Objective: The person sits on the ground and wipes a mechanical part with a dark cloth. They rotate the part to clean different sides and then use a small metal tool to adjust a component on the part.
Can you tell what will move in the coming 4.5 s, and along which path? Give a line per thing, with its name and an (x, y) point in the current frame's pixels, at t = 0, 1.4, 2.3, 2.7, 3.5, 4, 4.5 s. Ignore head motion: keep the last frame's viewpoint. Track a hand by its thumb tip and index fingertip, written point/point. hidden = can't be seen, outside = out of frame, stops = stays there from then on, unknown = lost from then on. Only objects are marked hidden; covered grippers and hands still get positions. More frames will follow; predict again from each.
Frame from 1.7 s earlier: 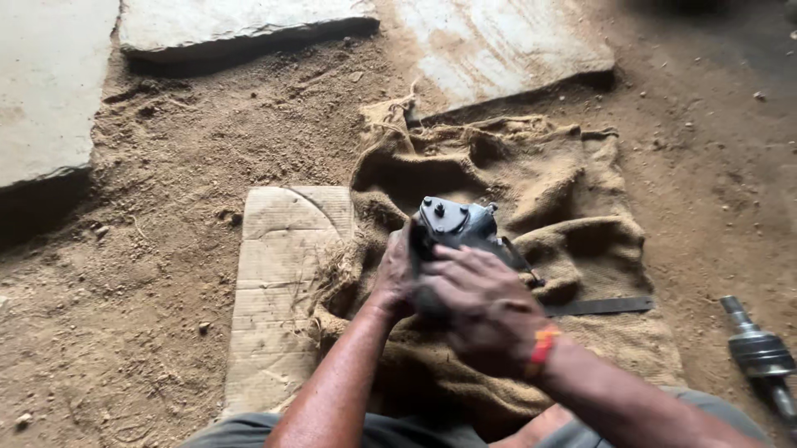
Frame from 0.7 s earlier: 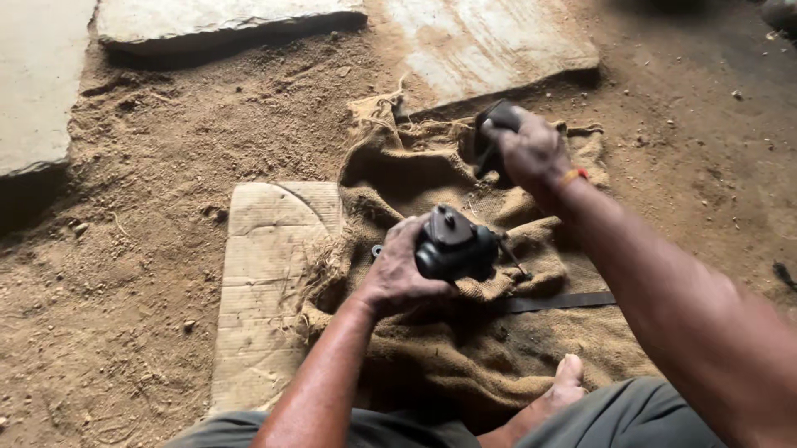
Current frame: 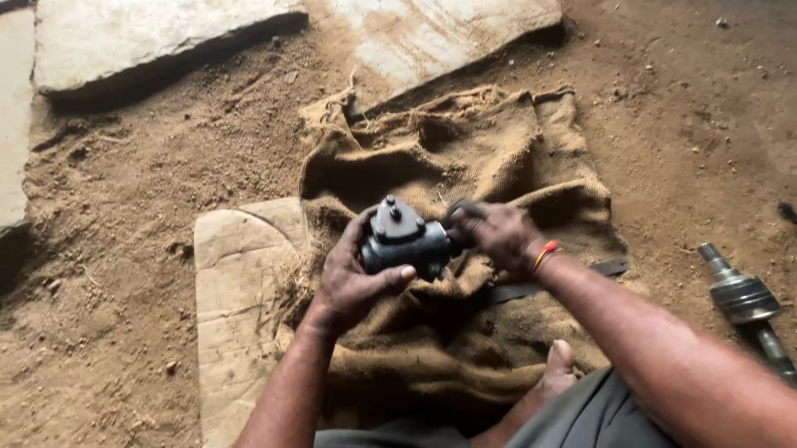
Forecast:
metal steering gearbox: (403, 244) (356, 249) (347, 254) (338, 249) (335, 253) stops
dark cloth: (463, 221) (486, 266) stops
left hand: (411, 274)/(384, 207) (310, 225)/(325, 216) (302, 228)/(326, 221) (278, 224)/(301, 213) (273, 226)/(300, 211) (270, 224)/(296, 212) (267, 230)/(288, 217)
right hand: (464, 215)/(454, 219) (407, 264)/(415, 276) (410, 263)/(406, 301) (410, 257)/(396, 288) (400, 259)/(393, 293) (392, 265)/(384, 304) (387, 279)/(393, 292)

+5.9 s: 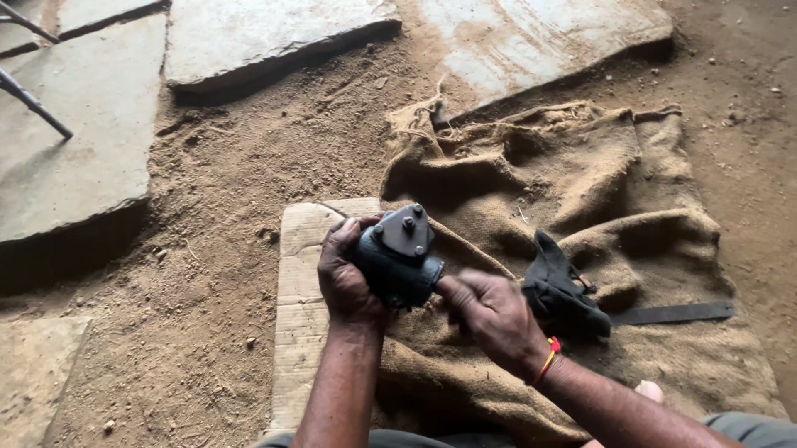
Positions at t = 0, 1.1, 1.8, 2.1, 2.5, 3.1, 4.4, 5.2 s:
metal steering gearbox: (400, 259) (463, 265) (428, 250) stops
left hand: (347, 224)/(369, 217) (454, 257)/(471, 258) (428, 248)/(430, 242) (428, 247)/(427, 237) (426, 246)/(423, 234) (431, 246)/(425, 227) (423, 243)/(425, 228) (418, 242)/(422, 239)
right hand: (443, 292)/(447, 306) (475, 328)/(478, 276) (487, 253)/(496, 275) (484, 249)/(487, 278) (480, 259)/(481, 273) (481, 251)/(482, 272) (489, 259)/(496, 277) (480, 266)/(493, 273)

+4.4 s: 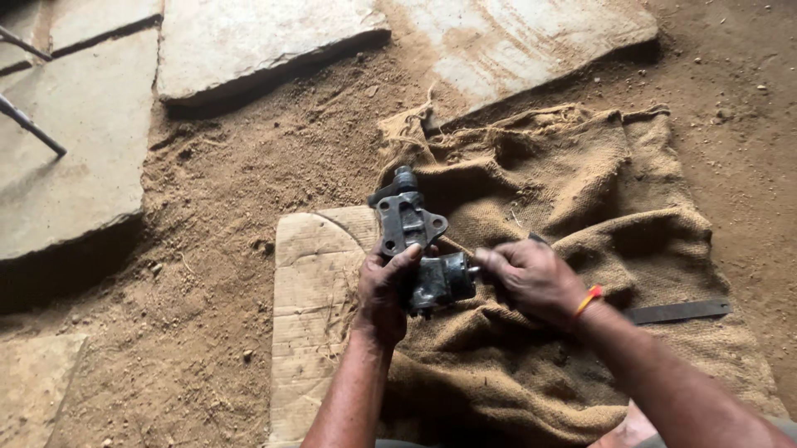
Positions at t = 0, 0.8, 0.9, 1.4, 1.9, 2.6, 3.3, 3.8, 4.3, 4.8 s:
metal steering gearbox: (421, 251) (417, 256) (416, 256) (418, 261) (417, 261) (419, 271) (428, 279) (432, 277) (430, 291) (435, 278)
dark cloth: (538, 239) (538, 239) (538, 239) (538, 239) (538, 239) (538, 239) (538, 239) (524, 267) (365, 227) (408, 233)
left hand: (414, 249)/(416, 234) (410, 248)/(413, 245) (407, 249)/(408, 243) (411, 250)/(410, 242) (410, 252)/(409, 248) (412, 259)/(417, 256) (422, 270)/(420, 263) (430, 267)/(431, 264) (409, 262)/(429, 276) (412, 264)/(433, 275)
right hand: (481, 263)/(490, 280) (473, 270)/(486, 277) (471, 277)/(483, 277) (473, 267)/(487, 279) (473, 266)/(483, 278) (470, 285)/(477, 286) (473, 295)/(476, 306) (539, 239)/(543, 230) (418, 240)/(412, 234) (443, 218)/(427, 202)

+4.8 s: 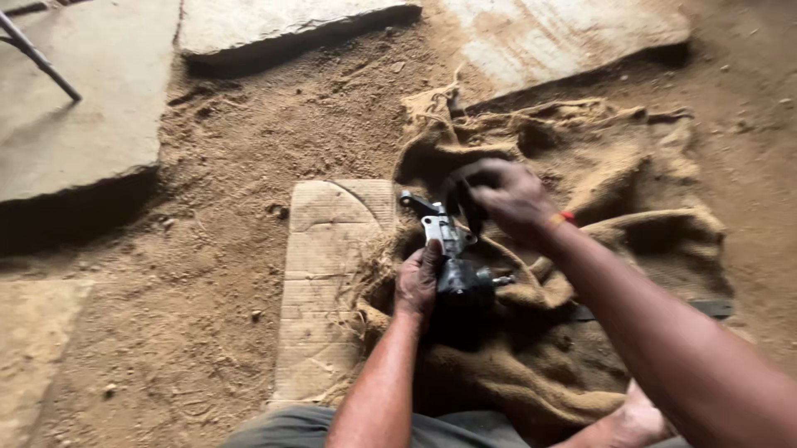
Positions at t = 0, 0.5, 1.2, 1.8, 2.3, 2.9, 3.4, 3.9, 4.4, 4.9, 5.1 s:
metal steering gearbox: (453, 258) (457, 273) (458, 281) (450, 260) (450, 266) (443, 240) (454, 262) stops
dark cloth: (466, 203) (388, 203) (396, 217) (455, 206) (434, 195) (475, 282) (528, 267) (639, 306) stops
right hand: (470, 199)/(455, 182) (396, 214)/(398, 202) (401, 213)/(392, 188) (481, 200)/(472, 202) (457, 228)/(435, 215) (496, 276)/(464, 255) (538, 266)/(518, 255) (524, 279)/(529, 270) (499, 281)/(509, 299) (496, 277)/(498, 284) (499, 272)/(506, 294)

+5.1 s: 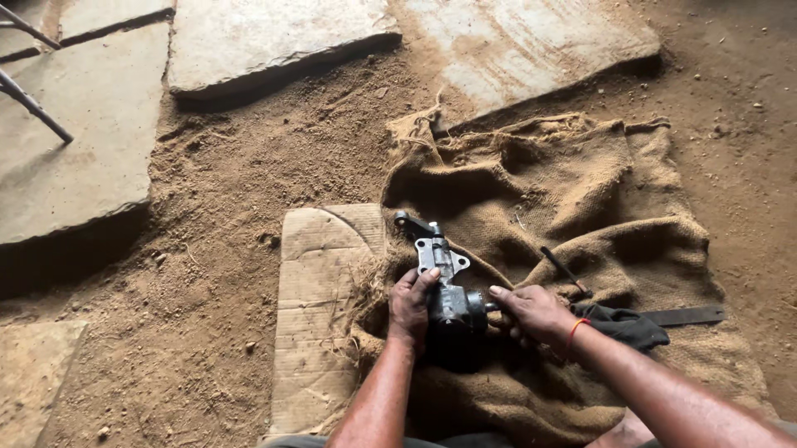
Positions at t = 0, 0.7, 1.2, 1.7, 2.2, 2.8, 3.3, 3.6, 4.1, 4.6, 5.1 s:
right hand: (496, 293)/(504, 315) (493, 294)/(493, 302) (495, 284)/(499, 304) (490, 291)/(492, 297) (492, 289)/(493, 300) (495, 284)/(499, 302) (490, 302)/(494, 297) (492, 291)/(493, 304) (493, 291)/(500, 307) (493, 289)/(495, 298) (493, 283)/(500, 306)

